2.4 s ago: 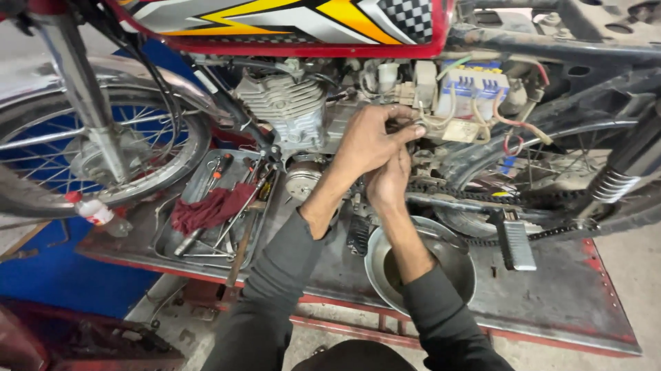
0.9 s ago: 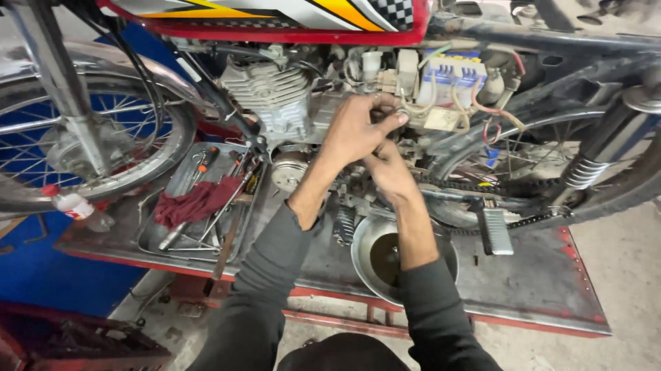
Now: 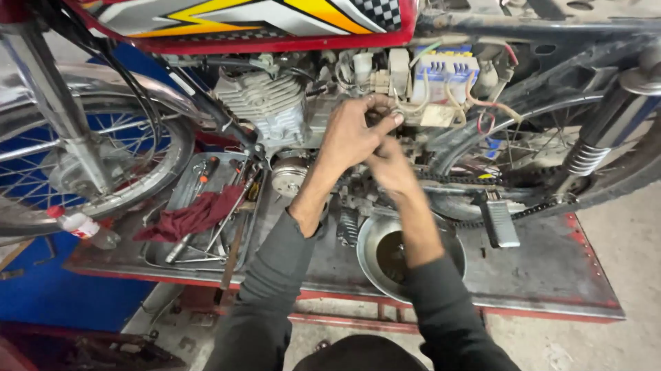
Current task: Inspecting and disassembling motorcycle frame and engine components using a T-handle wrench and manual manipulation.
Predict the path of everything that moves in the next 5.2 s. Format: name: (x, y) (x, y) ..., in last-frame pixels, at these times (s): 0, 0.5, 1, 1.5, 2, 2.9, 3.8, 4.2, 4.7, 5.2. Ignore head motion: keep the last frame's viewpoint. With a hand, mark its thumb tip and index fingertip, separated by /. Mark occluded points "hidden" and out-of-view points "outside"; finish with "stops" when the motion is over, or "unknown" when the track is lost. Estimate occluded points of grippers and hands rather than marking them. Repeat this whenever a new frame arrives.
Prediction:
small steel spanner: (396, 115) (395, 118) (393, 118) (395, 118) (397, 117) (399, 120) (391, 148) (370, 200) (296, 266) (271, 256)
left hand: (401, 123)/(396, 110) (399, 123)/(397, 112) (397, 125)/(395, 113) (399, 127)/(396, 112) (400, 125)/(394, 111) (404, 131)/(391, 106) (382, 137)/(386, 131) (367, 185)/(366, 175) (301, 275)/(302, 269) (266, 258)/(267, 256)
right hand: (356, 148)/(352, 143) (353, 155)/(350, 154) (360, 155)/(354, 151) (375, 152)/(368, 142) (380, 154)/(374, 150) (375, 146)/(368, 141) (399, 155)/(402, 172) (368, 207)/(376, 216) (297, 265)/(300, 277) (273, 252)/(275, 250)

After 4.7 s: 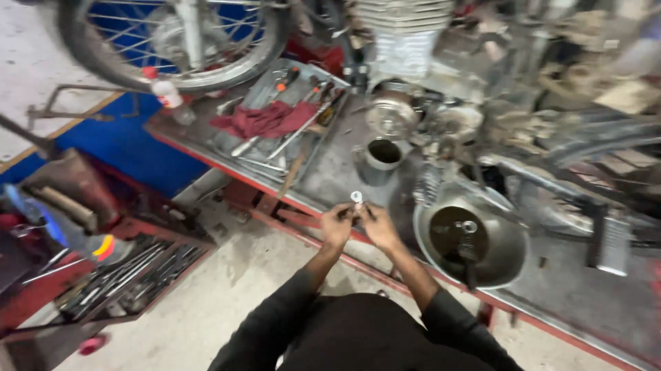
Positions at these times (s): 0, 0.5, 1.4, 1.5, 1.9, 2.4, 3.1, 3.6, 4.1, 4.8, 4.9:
small steel spanner: (356, 202) (332, 184) (322, 174) stops
white and blue motorcycle battery: outside outside outside outside outside outside outside outside (649, 54) (653, 77) (645, 85)
battery strap bracket with cream label: (630, 95) (630, 95) (630, 95) (630, 95) (630, 95) (622, 102) (621, 101) outside hidden hidden hidden
left hand: (353, 211)/(356, 206) (319, 183)/(321, 181) (420, 233)/(425, 228) (429, 233)/(433, 226) (563, 121)/(558, 80) (576, 105)/(567, 87) (588, 100)/(591, 88) (638, 146)/(646, 138) (587, 106)/(594, 104) (600, 116)/(608, 101) (593, 125)/(599, 106)
right hand: (356, 201)/(355, 213) (328, 180)/(330, 178) (437, 230)/(441, 224) (449, 226)/(450, 221) (603, 123)/(605, 113) outside (652, 87)/outside outside (649, 67)/outside outside outside

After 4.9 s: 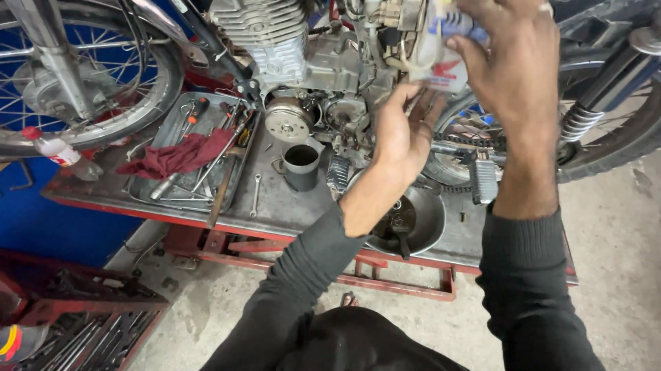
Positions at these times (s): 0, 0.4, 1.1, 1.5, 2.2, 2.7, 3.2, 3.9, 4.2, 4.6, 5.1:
white and blue motorcycle battery: (442, 49) (377, 123) (271, 204) (264, 196) stops
red rag: (181, 155) (181, 155) (181, 155) (181, 155) (184, 147) (174, 159) (108, 137) (131, 143) (131, 143) (150, 147) (101, 143)
wooden-handled hammer: (224, 187) (224, 187) (224, 187) (224, 187) (224, 187) (224, 187) (216, 190) (218, 176) (220, 176) (208, 184) (210, 182)
steel T-handle wrench: (217, 161) (217, 161) (217, 161) (217, 161) (217, 161) (217, 161) (217, 161) (180, 150) (172, 148) (188, 161) (188, 161)
left hand: (419, 86)/(421, 72) (348, 160)/(354, 150) (268, 220)/(268, 220) (265, 207)/(265, 207) (170, 162)/(165, 158) (170, 150)/(166, 144) (154, 142)/(135, 121) (167, 168)/(165, 161) (155, 164)/(152, 157) (133, 152)/(130, 147) (116, 150)/(99, 141)
right hand: (447, 37)/(460, 4) (365, 141)/(369, 118) (250, 209)/(250, 196) (255, 206)/(253, 192) (168, 164)/(169, 157) (181, 159)/(189, 159) (193, 162)/(201, 156) (197, 162)/(211, 148) (201, 161)/(214, 148) (189, 169)/(197, 162) (143, 143)/(152, 136)

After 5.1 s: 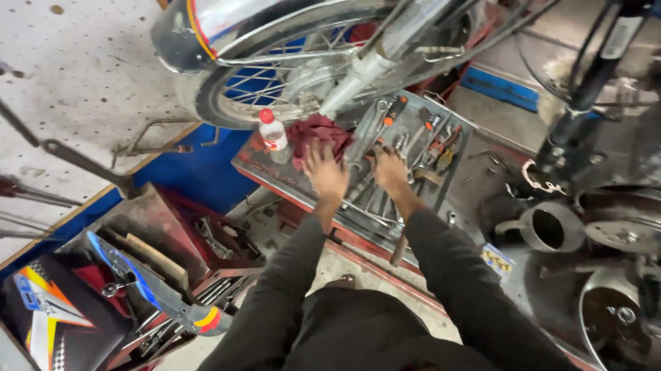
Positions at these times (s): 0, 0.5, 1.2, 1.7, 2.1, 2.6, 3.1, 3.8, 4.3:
orange and black screwdriver: hidden (391, 153) (492, 257) (522, 272) (522, 266) (528, 258) (519, 254) (524, 257) (514, 256)
left hand: (344, 159)/(331, 145) (350, 177)/(345, 168) (467, 246)/(477, 239) (487, 276)/(491, 270) (491, 267)/(495, 261) (503, 271)/(490, 254) (505, 271)/(498, 257) (506, 266)/(503, 263) (499, 261)/(498, 257)
right hand: (370, 157)/(374, 148) (391, 154)/(400, 151) (504, 255)/(494, 256) (543, 289)/(535, 284) (525, 264)/(527, 261) (530, 260)/(547, 259) (518, 253)/(538, 247) (528, 251)/(544, 247) (525, 257)/(535, 259)

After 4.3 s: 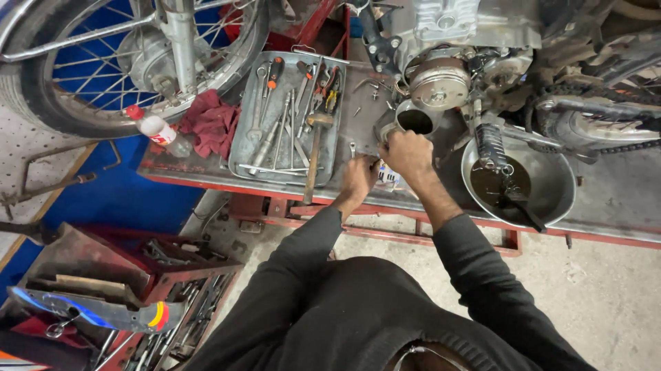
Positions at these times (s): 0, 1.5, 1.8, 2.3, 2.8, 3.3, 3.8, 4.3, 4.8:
orange and black screwdriver: (383, 153) (376, 154) (377, 153) (380, 149) (377, 152) (391, 140) (393, 144) (389, 148) (385, 150)
right hand: (382, 148)/(394, 147) (370, 152)/(375, 146) (372, 155)/(376, 150) (379, 147)/(387, 143) (372, 155)/(372, 138) (390, 143)/(391, 133) (392, 143)/(394, 135) (390, 143)/(390, 136) (387, 145)/(387, 136)

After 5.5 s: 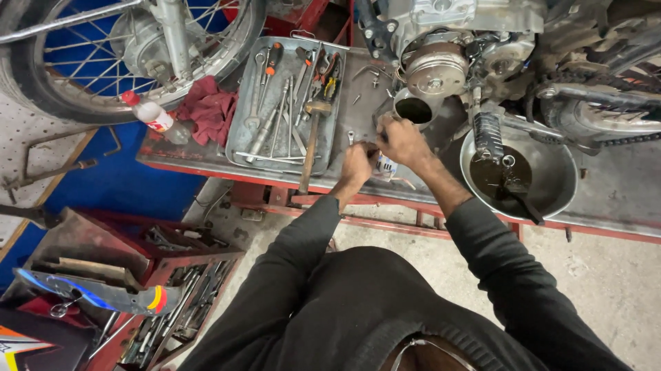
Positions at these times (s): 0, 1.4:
right hand: (374, 137)/(381, 129) (381, 138)/(390, 138)

